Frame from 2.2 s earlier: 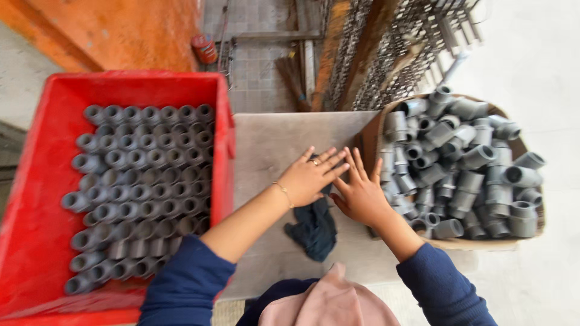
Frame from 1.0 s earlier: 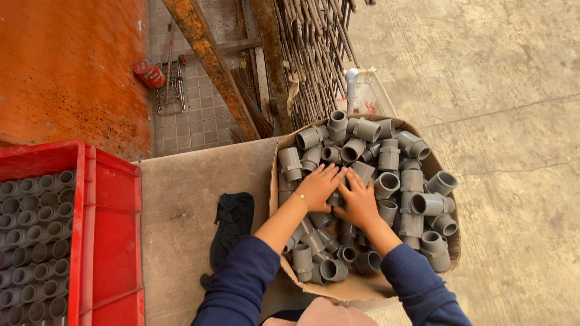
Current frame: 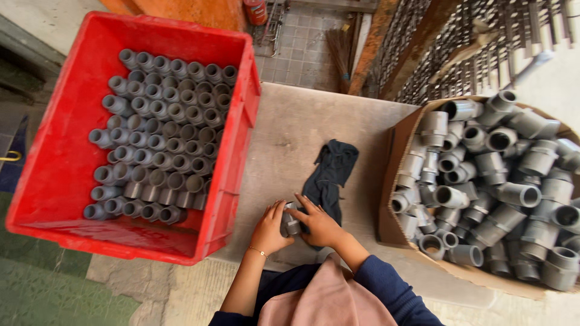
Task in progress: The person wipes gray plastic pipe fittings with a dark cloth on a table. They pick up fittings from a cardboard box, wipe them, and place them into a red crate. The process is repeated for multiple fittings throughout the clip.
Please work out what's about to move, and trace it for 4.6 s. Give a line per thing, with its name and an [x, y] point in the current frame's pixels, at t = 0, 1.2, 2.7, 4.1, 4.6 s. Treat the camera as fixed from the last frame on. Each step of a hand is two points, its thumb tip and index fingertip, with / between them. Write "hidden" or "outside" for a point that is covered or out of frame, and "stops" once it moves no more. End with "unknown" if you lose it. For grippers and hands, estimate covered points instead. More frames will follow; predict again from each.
gray plastic pipe fitting: [290, 220] [289, 208] [285, 206] [291, 215] [293, 212]
left hand: [289, 238]/[286, 201] [289, 227]/[287, 193] [284, 221]/[289, 188] [293, 231]/[292, 193] [291, 231]/[295, 191]
right hand: [302, 236]/[288, 212] [286, 221]/[297, 196] [288, 234]/[281, 214] [310, 215]/[302, 207] [294, 226]/[291, 207]

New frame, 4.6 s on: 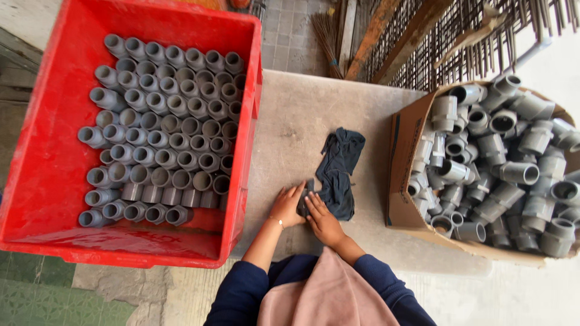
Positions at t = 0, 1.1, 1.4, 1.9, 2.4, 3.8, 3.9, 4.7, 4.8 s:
left hand: [304, 220]/[305, 180] [302, 219]/[303, 184] [303, 220]/[303, 184] [301, 216]/[302, 180] [304, 222]/[301, 176] [296, 213]/[297, 179] [293, 211]/[295, 179] [294, 216]/[293, 180] [295, 215]/[294, 180]
right hand: [307, 215]/[303, 196] [309, 223]/[303, 210] [321, 213]/[317, 205] [306, 197]/[306, 183] [320, 195]/[317, 186] [301, 219]/[306, 198] [298, 221]/[303, 198] [293, 217]/[288, 198] [296, 204]/[298, 184]

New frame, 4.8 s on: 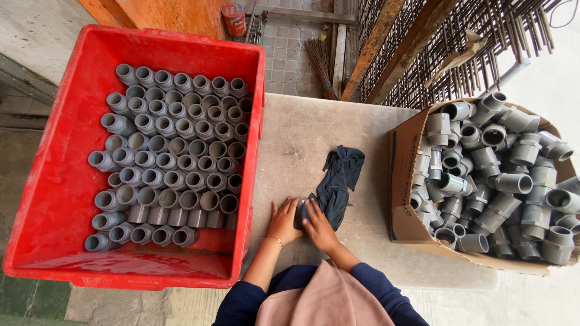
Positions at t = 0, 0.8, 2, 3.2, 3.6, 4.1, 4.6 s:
right hand: [303, 220]/[304, 200] [317, 219]/[311, 203] [324, 210]/[318, 196] [314, 212]/[311, 199] [327, 212]/[324, 203] [326, 221]/[322, 214] [317, 202]/[314, 197]

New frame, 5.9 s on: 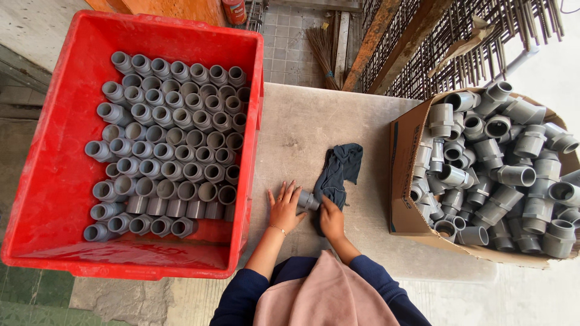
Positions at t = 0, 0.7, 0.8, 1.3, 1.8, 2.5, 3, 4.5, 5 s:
gray plastic pipe fitting: [307, 201] [308, 201] [308, 202] [310, 205] [308, 201] [301, 206] [325, 203] [199, 226] [202, 227]
left hand: [304, 215]/[301, 187] [306, 212]/[300, 194] [306, 215]/[298, 190] [305, 218]/[304, 190] [304, 221]/[304, 195] [305, 217]/[294, 202] [327, 224]/[312, 201] [180, 217]/[182, 219] [200, 219]/[201, 224]
right hand: [323, 204]/[318, 195] [331, 219]/[324, 208] [334, 211]/[328, 199] [322, 233]/[314, 215] [326, 215]/[315, 193] [329, 223]/[319, 207] [324, 215]/[332, 189] [214, 225]/[210, 211] [213, 228]/[209, 217]

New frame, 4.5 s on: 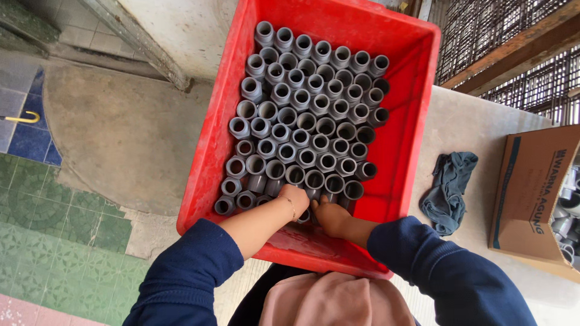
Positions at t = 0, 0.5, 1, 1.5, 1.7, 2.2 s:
left hand: [299, 206]/[298, 208] [309, 209]/[306, 213] [311, 201]/[311, 199] [285, 230]/[311, 216] [295, 227]/[319, 209] [487, 235]/[510, 205]
right hand: [324, 218]/[318, 203] [329, 222]/[322, 210] [329, 220]/[317, 209] [340, 233]/[324, 220] [339, 234]/[320, 220] [519, 229]/[520, 203]

